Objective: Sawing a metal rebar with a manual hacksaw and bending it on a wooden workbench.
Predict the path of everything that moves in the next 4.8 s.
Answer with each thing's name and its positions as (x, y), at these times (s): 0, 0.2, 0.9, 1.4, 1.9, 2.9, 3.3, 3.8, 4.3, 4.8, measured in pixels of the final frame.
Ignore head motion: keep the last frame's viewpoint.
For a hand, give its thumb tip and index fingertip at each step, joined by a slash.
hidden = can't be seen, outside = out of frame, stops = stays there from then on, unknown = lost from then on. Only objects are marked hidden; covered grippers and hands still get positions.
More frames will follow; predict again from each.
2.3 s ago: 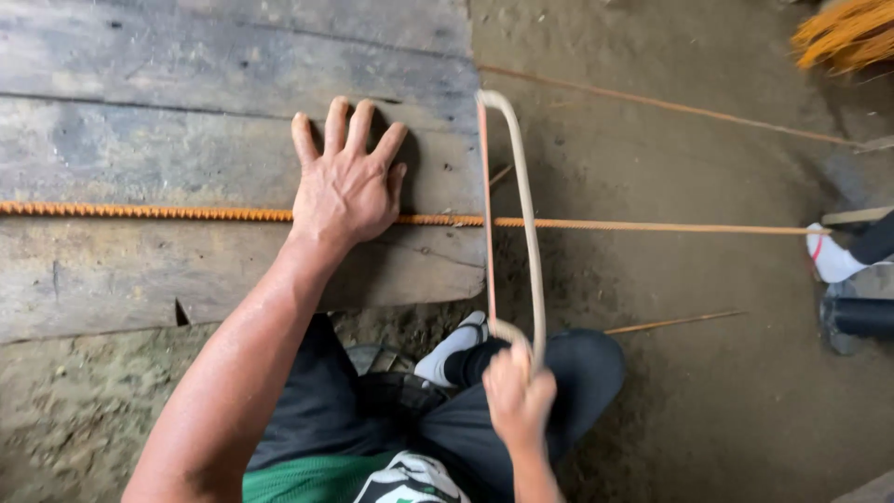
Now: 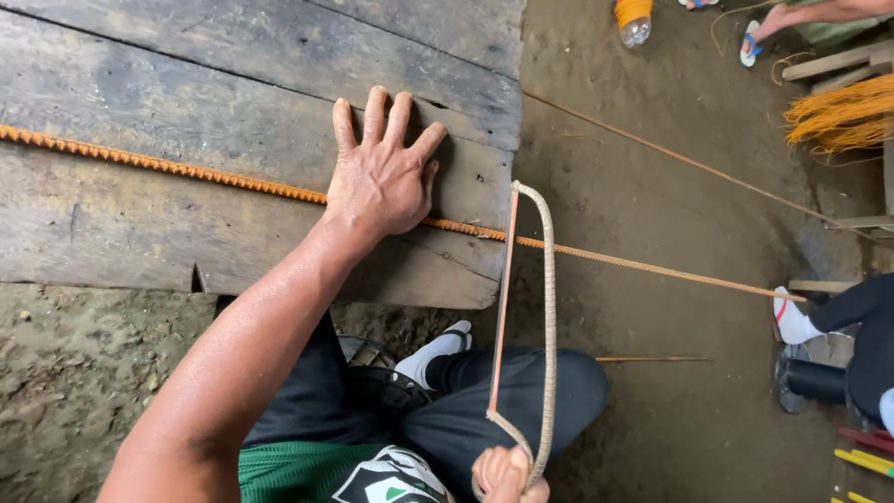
hacksaw with bent rebar frame: (527, 328) (534, 221) (596, 149) (577, 197) (578, 164) (600, 191) (535, 241) (509, 293) (529, 196) (541, 189)
left hand: (431, 164)/(432, 131) (432, 165)/(432, 129) (439, 166)/(427, 143) (442, 172)/(428, 151) (428, 175)/(427, 147) (436, 177)/(426, 146) (446, 186)/(431, 158) (459, 230)/(461, 203) (463, 242)/(446, 200) (465, 232)/(438, 183)
right hand: (516, 441)/(511, 468) (528, 351)/(521, 367) (597, 270)/(567, 289) (576, 253)/(563, 290) (564, 271)/(537, 275) (555, 292)/(526, 322) (537, 370)/(517, 404) (497, 406)/(491, 441) (511, 314)/(493, 351) (538, 296)/(511, 348)

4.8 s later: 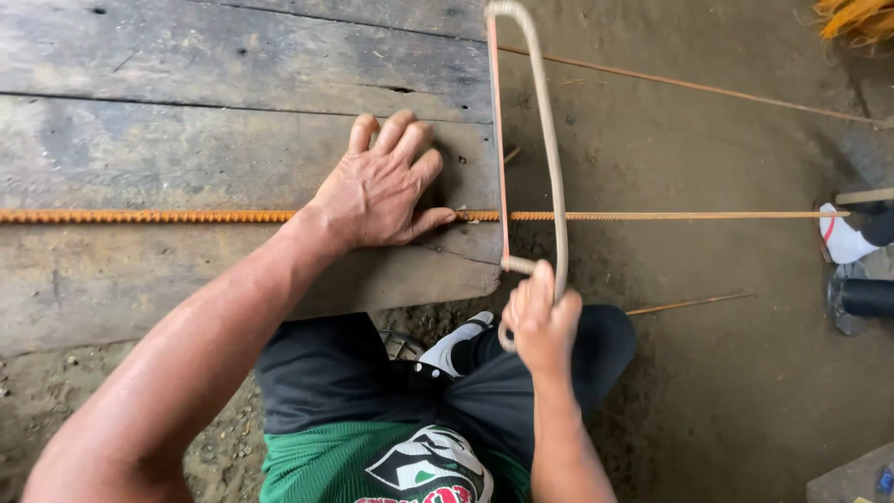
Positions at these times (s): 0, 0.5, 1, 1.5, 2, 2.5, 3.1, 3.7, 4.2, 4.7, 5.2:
hacksaw with bent rebar frame: (527, 161) (528, 228) (538, 301) (531, 299) (525, 231) (530, 281) (517, 165) (528, 151) (515, 203) (503, 285) (509, 271)
left hand: (454, 221)/(417, 174) (458, 227)/(420, 167) (456, 219)/(422, 162) (453, 221)/(421, 162) (452, 224)/(423, 162) (449, 221)/(424, 212) (457, 226)/(418, 218) (457, 225)/(419, 216) (469, 224)/(439, 196) (463, 222)/(442, 209) (460, 222)/(441, 213)
right hand: (540, 275)/(520, 332) (540, 350)/(538, 388) (544, 413)/(543, 457) (534, 417)/(530, 454) (533, 345)/(529, 390) (544, 411)/(522, 432) (514, 292)/(508, 307) (522, 278)/(498, 264) (518, 328)/(505, 308) (516, 407)/(499, 409) (515, 393)/(510, 423)

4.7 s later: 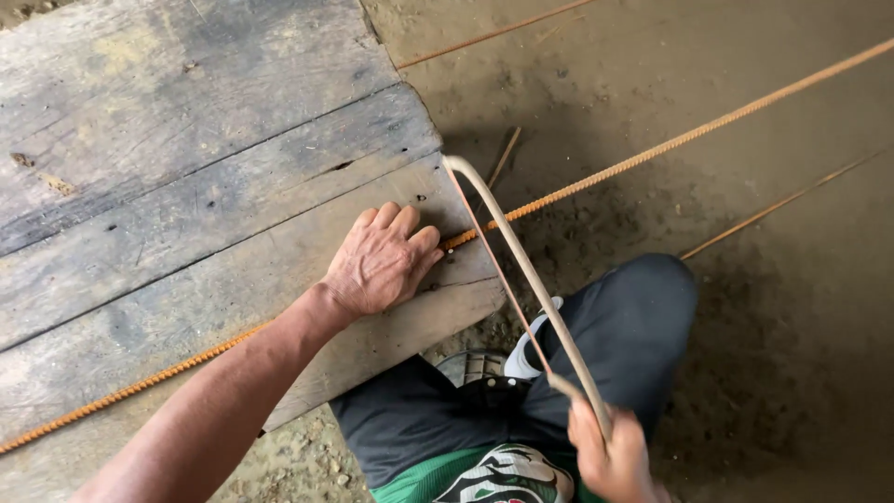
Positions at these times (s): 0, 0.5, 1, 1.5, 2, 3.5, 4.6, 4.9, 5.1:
hacksaw with bent rebar frame: (520, 286) (511, 276) (500, 247) (467, 175) (518, 273) (536, 289) (532, 265) (482, 186) (470, 189)
left hand: (441, 253)/(419, 250) (440, 253)/(422, 252) (441, 254)/(423, 252) (443, 255)/(424, 248) (464, 252)/(416, 252) (409, 240)/(405, 201) (401, 245)/(392, 199) stops
right hand: (574, 405)/(561, 410) (559, 394)/(567, 426) (549, 372)/(539, 365) (522, 300)/(498, 294) (568, 402)/(565, 426) (586, 415)/(576, 426) (572, 394)/(562, 406) (540, 301)/(520, 316) (529, 300)/(534, 355)

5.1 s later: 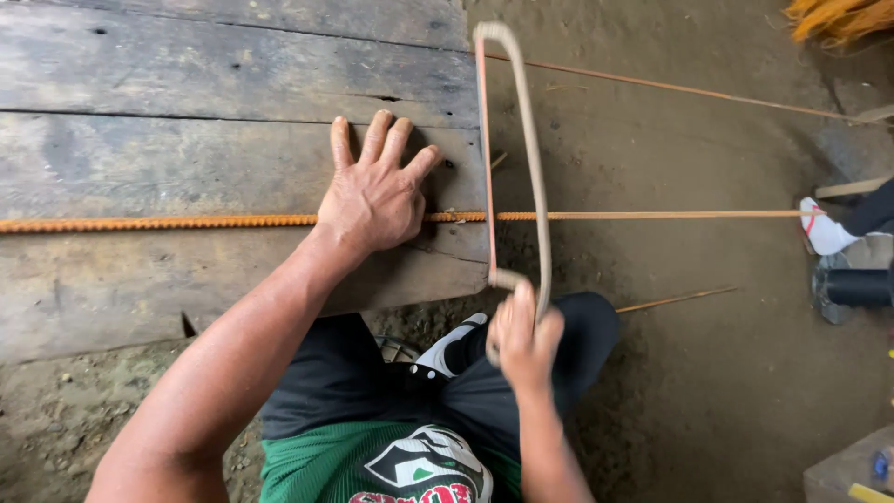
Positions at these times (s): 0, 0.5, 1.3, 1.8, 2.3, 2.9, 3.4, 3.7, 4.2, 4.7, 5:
hacksaw with bent rebar frame: (511, 175) (511, 150) (511, 254) (515, 162) (511, 139) (510, 139) (516, 153) (507, 276) (518, 140) (524, 176) (496, 169)
left hand: (416, 202)/(431, 158) (415, 204)/(431, 155) (408, 210)/(431, 162) (408, 207)/(433, 161) (408, 208)/(434, 158) (409, 208)/(434, 157) (408, 208)/(432, 161) (408, 210)/(430, 161) (446, 219)/(436, 191) (452, 225)/(445, 196) (448, 227)/(439, 201)
right hand: (523, 292)/(508, 342) (514, 263)/(496, 273) (513, 366)/(490, 402) (513, 285)/(490, 298) (505, 261)/(485, 259) (507, 260)/(487, 253) (509, 274)/(485, 292) (508, 386)/(484, 409) (517, 244)/(494, 269) (527, 275)/(505, 285) (490, 270)/(483, 286)

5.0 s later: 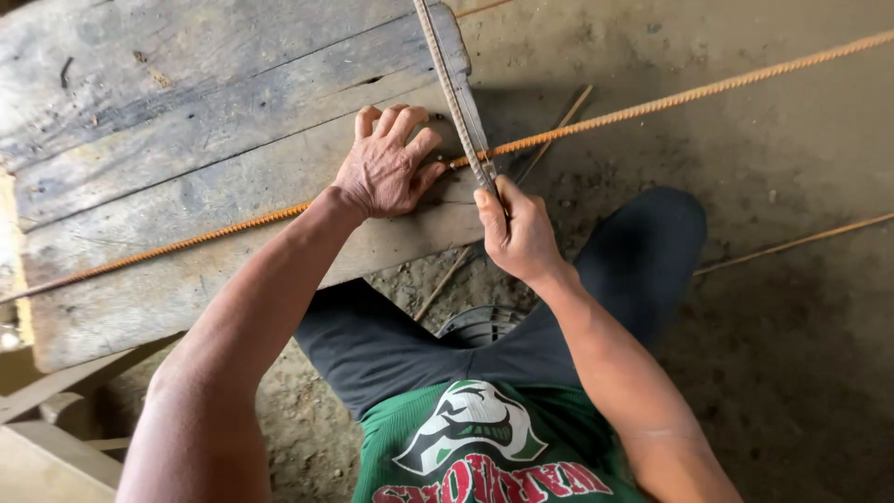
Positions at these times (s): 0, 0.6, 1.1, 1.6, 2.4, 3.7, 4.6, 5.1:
hacksaw with bent rebar frame: (455, 95) (461, 96) (469, 88) (461, 72) (483, 84) (460, 58) (485, 138) (550, 242)
left hand: (442, 169)/(427, 147) (303, 231)/(268, 201) (295, 226)/(267, 196) (293, 224)/(260, 188) (416, 303)/(402, 277) (429, 142)/(425, 104) (421, 138)/(416, 104) (409, 130)/(403, 89)
right hand: (481, 198)/(489, 218) (509, 185)/(507, 213) (510, 175)/(506, 219) (530, 157)/(522, 205) (533, 158)/(533, 209) (510, 183)/(503, 231) (520, 268)/(516, 312) (583, 378)/(581, 403)

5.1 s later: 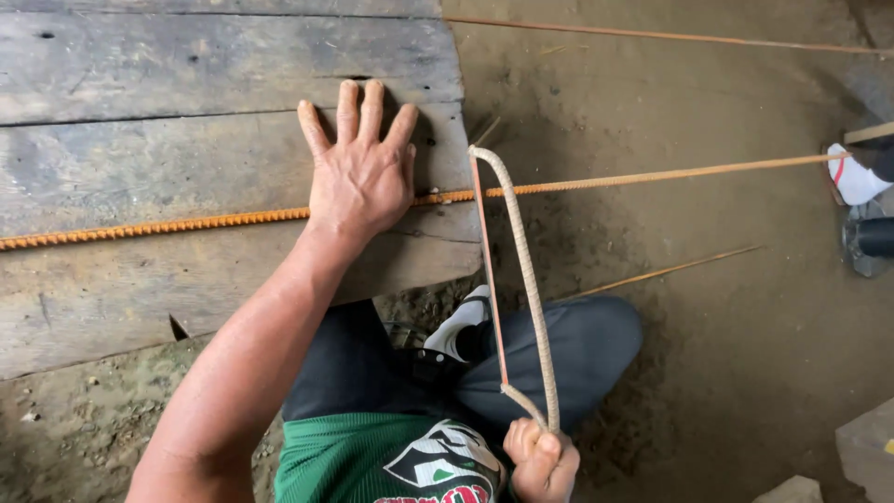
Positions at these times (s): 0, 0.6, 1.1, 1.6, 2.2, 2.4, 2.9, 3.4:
hacksaw with bent rebar frame: (514, 286) (520, 289) (510, 237) (492, 135) (503, 147) (519, 285) (512, 231) (498, 150)
left hand: (408, 153)/(410, 108) (392, 158)/(398, 106) (392, 155)/(397, 108) (391, 157)/(394, 112) (395, 154)/(395, 114) (392, 156)/(393, 112) stops
right hand: (542, 418)/(539, 441) (540, 424)/(531, 453) (538, 377)/(525, 396) (516, 279)/(512, 304) (532, 284)/(517, 319) (536, 417)/(527, 449) (543, 365)/(531, 389) (531, 290)/(520, 331)

